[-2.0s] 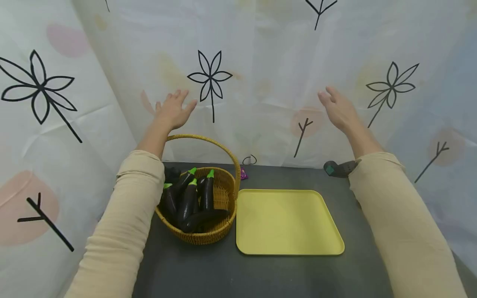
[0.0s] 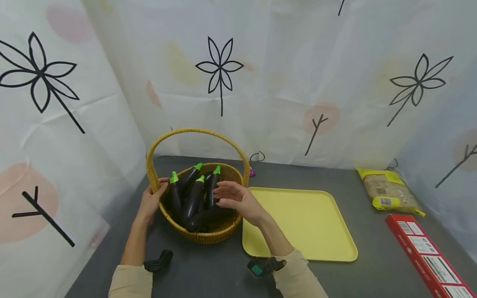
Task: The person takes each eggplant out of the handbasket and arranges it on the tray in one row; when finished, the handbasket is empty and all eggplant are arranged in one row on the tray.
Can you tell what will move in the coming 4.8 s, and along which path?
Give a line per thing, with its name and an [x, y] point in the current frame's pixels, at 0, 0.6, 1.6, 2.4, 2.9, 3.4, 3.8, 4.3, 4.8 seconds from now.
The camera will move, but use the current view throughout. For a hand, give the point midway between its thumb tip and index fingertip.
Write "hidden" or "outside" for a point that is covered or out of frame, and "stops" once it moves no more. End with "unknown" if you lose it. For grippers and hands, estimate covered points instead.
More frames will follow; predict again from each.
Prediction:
slender dark eggplant with pale purple stem: [208, 219] [206, 216] [207, 206] [224, 190] [251, 197] [257, 212] [251, 215] stops
right hand: [218, 194] [206, 210] [206, 203] [223, 180] [254, 179] [256, 195] [252, 201] stops

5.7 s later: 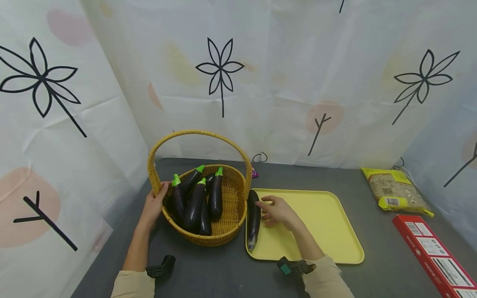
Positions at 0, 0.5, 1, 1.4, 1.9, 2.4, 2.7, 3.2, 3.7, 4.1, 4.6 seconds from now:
dark eggplant with green stem: [195, 206] [195, 206] [195, 206] [195, 206] [195, 206] [195, 206] [190, 206] [190, 206] [200, 205] [214, 204] [233, 213]
right hand: [258, 202] [268, 190] [266, 183] [242, 195] [214, 194] [197, 198] [192, 198] [192, 199] [202, 195] [216, 198] [235, 206]

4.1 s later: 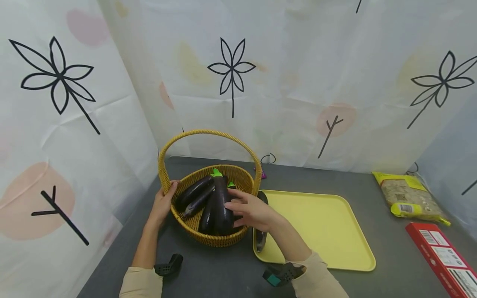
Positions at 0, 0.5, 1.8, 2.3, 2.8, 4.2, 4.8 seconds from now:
dark eggplant with green stem: [222, 204] [241, 214] [280, 217] [276, 221] [275, 222] [276, 221] [273, 208]
right hand: [225, 198] [244, 207] [282, 213] [278, 214] [276, 214] [276, 213] [285, 204]

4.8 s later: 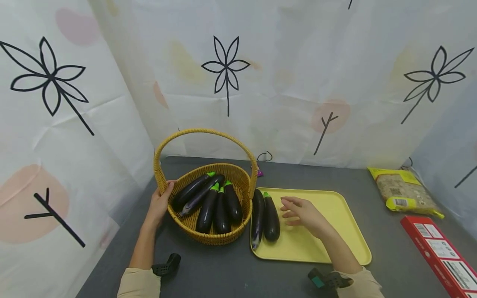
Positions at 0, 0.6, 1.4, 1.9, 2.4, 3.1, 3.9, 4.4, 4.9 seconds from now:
dark eggplant with green stem: [207, 209] [207, 209] [207, 209] [201, 208] [198, 207] [189, 207] [193, 207] [203, 196] [218, 207]
right hand: [281, 201] [247, 196] [220, 181] [207, 184] [199, 188] [185, 203] [186, 201] [203, 187] [218, 195]

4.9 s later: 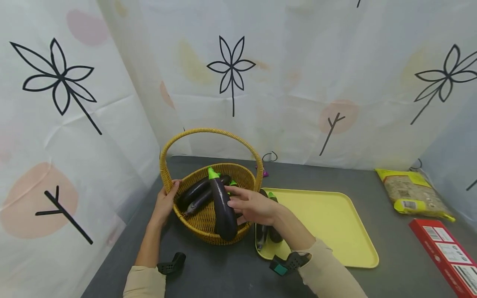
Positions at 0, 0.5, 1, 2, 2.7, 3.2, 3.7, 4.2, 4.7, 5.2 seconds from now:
dark eggplant with green stem: [223, 207] [250, 224] [287, 218] [291, 219] [291, 219] [291, 221] [288, 206] stops
right hand: [223, 195] [250, 211] [287, 209] [290, 210] [288, 210] [291, 209] [297, 199] [269, 192] [233, 190] [226, 177]

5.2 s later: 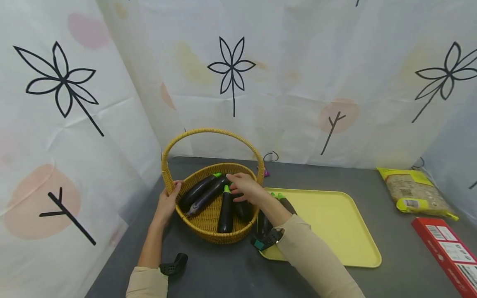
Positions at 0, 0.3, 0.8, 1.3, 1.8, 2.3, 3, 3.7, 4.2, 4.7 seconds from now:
dark eggplant with green stem: [226, 211] [226, 211] [226, 211] [226, 211] [226, 211] [221, 210] [222, 209] [220, 210] [216, 212] [215, 200]
right hand: [227, 177] [226, 174] [222, 174] [219, 172] [218, 173] [220, 171] [215, 183] [210, 199] [209, 207] [208, 188]

